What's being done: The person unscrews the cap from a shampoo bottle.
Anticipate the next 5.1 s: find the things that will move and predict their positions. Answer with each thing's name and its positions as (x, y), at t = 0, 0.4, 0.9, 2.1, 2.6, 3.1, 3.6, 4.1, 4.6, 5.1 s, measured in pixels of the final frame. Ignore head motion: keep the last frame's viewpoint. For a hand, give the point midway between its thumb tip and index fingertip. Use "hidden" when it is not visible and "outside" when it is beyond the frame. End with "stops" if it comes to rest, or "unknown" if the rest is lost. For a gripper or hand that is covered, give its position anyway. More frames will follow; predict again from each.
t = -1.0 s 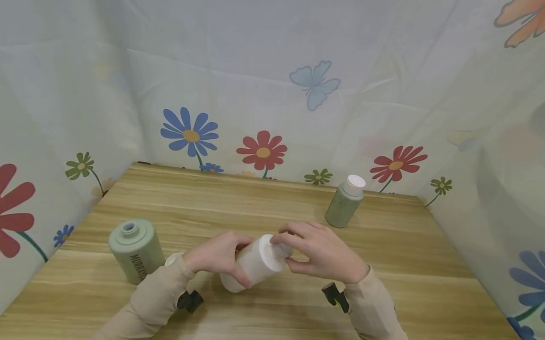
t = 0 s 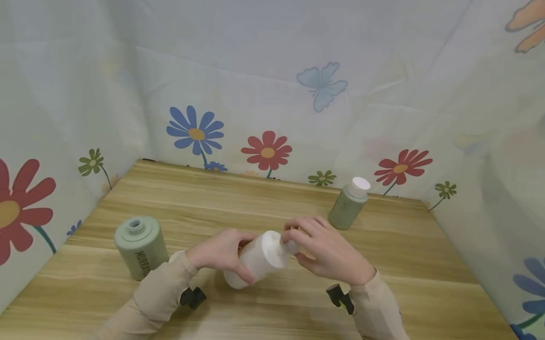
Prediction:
white shampoo bottle: (256, 259) (258, 247) stops
small gray bottle cap: (290, 244) (295, 233) (297, 240) (284, 263) (283, 264) (283, 264) (285, 268) (285, 268) hidden hidden
left hand: (256, 263) (257, 251) (258, 250) (256, 246) (255, 244) (254, 245) (251, 224) (300, 226) (350, 227) (342, 211)
right hand: (285, 245) (289, 233) (288, 240) (276, 265) (276, 266) (275, 266) (287, 254) (324, 233) (359, 189) (354, 181)

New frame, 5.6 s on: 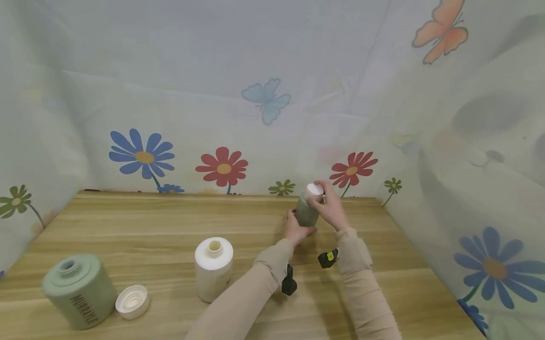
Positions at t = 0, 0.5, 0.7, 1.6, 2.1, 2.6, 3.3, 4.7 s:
slim green shampoo bottle: (307, 210) (310, 211) (310, 212) (311, 236) (290, 273) (279, 286) stops
white bottle cap: (314, 192) (317, 195) (317, 197) (318, 215) (304, 247) (297, 263) stops
left hand: (299, 216) (302, 217) (303, 217) (308, 239) (290, 275) (275, 286) stops
right hand: (305, 190) (307, 192) (307, 195) (304, 214) (290, 247) (284, 262) (286, 268) (282, 263)

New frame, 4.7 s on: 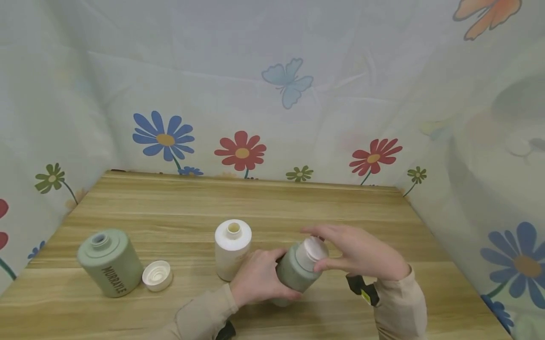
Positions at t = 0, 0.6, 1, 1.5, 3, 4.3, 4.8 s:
right hand: (301, 250) (304, 257) (301, 258) (302, 251) (302, 254) (306, 259) (299, 257)

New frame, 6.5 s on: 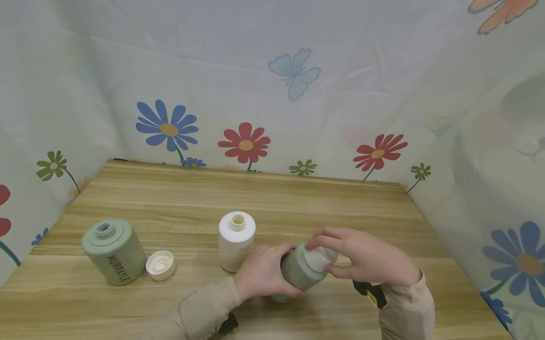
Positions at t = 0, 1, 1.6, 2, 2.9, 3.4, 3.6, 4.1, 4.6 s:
slim green shampoo bottle: (299, 270) (299, 270) (301, 273) (300, 274) (300, 273) (300, 272) (301, 272) (310, 273) (329, 266)
white bottle cap: (320, 256) (322, 255) (323, 258) (323, 259) (324, 255) (326, 254) (332, 253) (347, 245) (371, 248)
left hand: (296, 267) (296, 268) (298, 270) (298, 270) (297, 270) (298, 269) (297, 269) (306, 269) (326, 261)
right hand: (310, 256) (311, 254) (308, 255) (309, 260) (310, 256) (312, 255) (314, 254) (336, 245) (358, 247)

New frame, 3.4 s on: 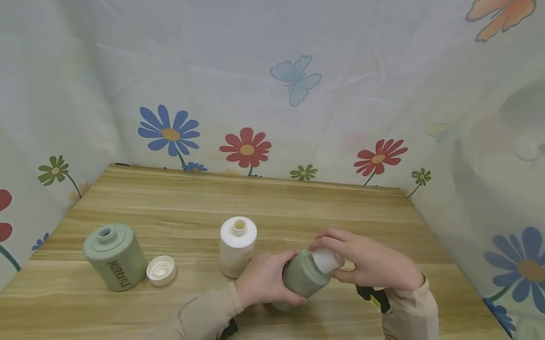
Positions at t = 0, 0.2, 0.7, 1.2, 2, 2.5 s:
slim green shampoo bottle: (301, 278) (302, 277) (312, 278) (330, 271) (338, 257) hidden
white bottle cap: (328, 259) (334, 258) (349, 250) (373, 253) (366, 261) hidden
left hand: (299, 275) (299, 274) (307, 275) (327, 266) (335, 252) unknown
right hand: (314, 260) (316, 259) (338, 250) (360, 252) (356, 258) unknown

